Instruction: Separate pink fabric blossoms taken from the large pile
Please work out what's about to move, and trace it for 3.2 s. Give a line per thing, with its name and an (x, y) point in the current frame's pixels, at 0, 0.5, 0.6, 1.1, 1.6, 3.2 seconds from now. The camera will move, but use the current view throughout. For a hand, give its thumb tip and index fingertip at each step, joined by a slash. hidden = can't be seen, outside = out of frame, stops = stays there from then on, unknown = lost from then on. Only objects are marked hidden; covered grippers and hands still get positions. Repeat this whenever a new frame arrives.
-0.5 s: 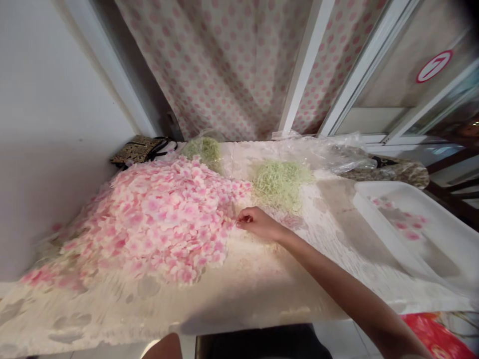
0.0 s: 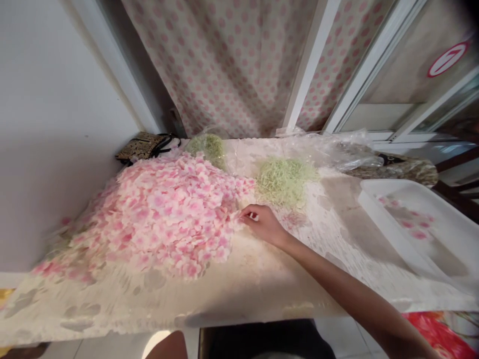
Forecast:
pink and white fabric blossom: hidden (268, 240) (269, 246) (285, 269) (289, 288) (285, 279)
right hand: (241, 218)/(239, 222) (276, 234)/(273, 236) (279, 240)/(277, 242) (302, 277)/(301, 275) (294, 282)/(295, 281) (289, 281)/(289, 260)

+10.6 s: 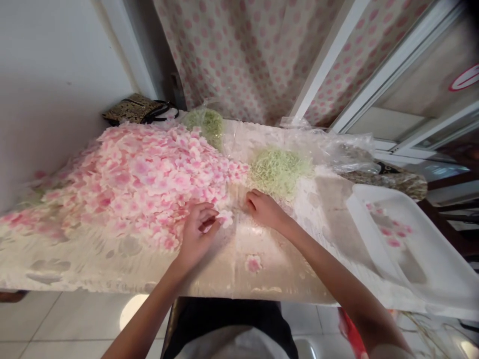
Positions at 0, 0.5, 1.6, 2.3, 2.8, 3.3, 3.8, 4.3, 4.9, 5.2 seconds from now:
pink and white fabric blossom: (225, 217) (228, 214) (257, 208) (258, 208) (262, 212) (303, 192) (305, 191) (279, 210) (270, 216) (269, 217)
left hand: (223, 218)/(214, 208) (227, 214)/(218, 205) (256, 209)/(253, 199) (257, 210)/(254, 200) (258, 216)/(261, 204) (269, 197)/(274, 202) (274, 201)/(272, 205) (262, 207)/(261, 210) (262, 210)/(250, 219) (264, 212)/(259, 220)
right hand: (250, 202)/(247, 207) (252, 206)/(251, 208) (260, 212)/(259, 214) (260, 213)/(262, 216) (259, 214)/(263, 216) (297, 192)/(302, 194) (299, 192)/(305, 195) (278, 214)/(279, 215) (270, 222)/(270, 222) (272, 221)/(271, 220)

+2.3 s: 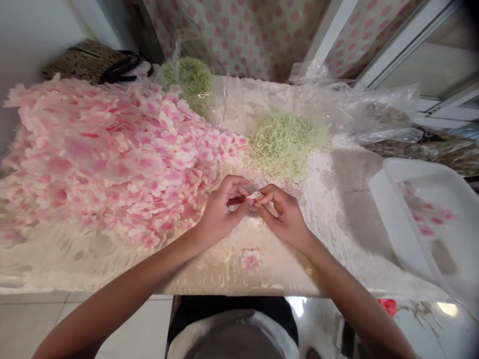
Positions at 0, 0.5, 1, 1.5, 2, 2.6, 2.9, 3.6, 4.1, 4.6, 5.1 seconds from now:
pink and white fabric blossom: (254, 197) (260, 203) (317, 174) (321, 173) (283, 202) (271, 210) (269, 213) (277, 210) (275, 221) (271, 220) (265, 226)
left hand: (254, 201)/(249, 187) (255, 209)/(259, 194) (270, 181)/(276, 187) (276, 186)/(274, 190) (260, 197)/(259, 200) (259, 202)/(243, 214) (262, 205)/(255, 214) (264, 209)/(254, 216) (263, 212)/(258, 219) (263, 215)/(254, 223) (263, 225)/(252, 231)
right hand: (257, 204)/(260, 208) (256, 205)/(261, 208) (308, 174)/(316, 177) (312, 175)/(321, 179) (281, 209)/(283, 210) (271, 216)/(270, 219) (274, 218)/(272, 219) (278, 214)/(281, 208) (273, 221)/(275, 221) (271, 218)/(271, 219) (262, 226)/(267, 224)

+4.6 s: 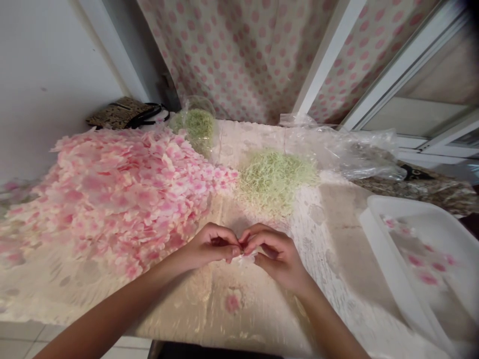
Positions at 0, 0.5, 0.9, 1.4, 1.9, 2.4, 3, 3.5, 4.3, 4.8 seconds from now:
pink and white fabric blossom: (249, 257) (243, 263) (246, 274) (243, 289) (241, 284) (237, 276) (238, 279) (237, 279) (236, 276) (235, 269)
left hand: (242, 251)/(235, 259) (241, 262)/(233, 268) (243, 276)/(237, 277) (241, 296)/(239, 292) (238, 298)/(239, 291) (236, 284)/(236, 278) (236, 284)/(235, 276) (233, 285)/(234, 281) (234, 280)/(232, 278) (231, 275)/(231, 269)
right hand: (247, 255)/(245, 257) (238, 263)/(243, 261) (240, 284)/(248, 273) (243, 303)/(248, 283) (241, 299)/(246, 279) (238, 291)/(242, 271) (240, 295)/(241, 275) (239, 295)/(240, 276) (238, 291)/(240, 271) (237, 285)/(241, 267)

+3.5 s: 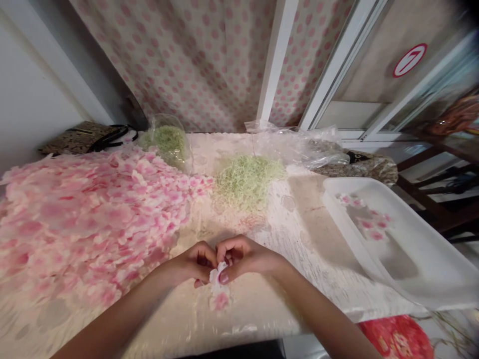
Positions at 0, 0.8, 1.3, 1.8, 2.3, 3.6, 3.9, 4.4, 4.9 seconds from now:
pink and white fabric blossom: (219, 275) (217, 272) (216, 267) (220, 247) (226, 234) (211, 245) (193, 226) (190, 222) (187, 222)
left hand: (216, 283)/(217, 280) (216, 277)/(215, 278) (214, 275)/(214, 270) (219, 248)/(217, 249) (215, 235)/(215, 232) (200, 219)/(195, 229) (187, 210)/(183, 216) (183, 209)/(177, 214) (180, 211)/(175, 209)
right hand: (219, 287)/(221, 271) (219, 283)/(221, 267) (217, 278)/(222, 263) (218, 253)/(223, 246) (226, 237)/(228, 233) (215, 252)/(216, 250) (208, 260)/(206, 252) (203, 279)/(210, 264) (202, 283)/(208, 272)

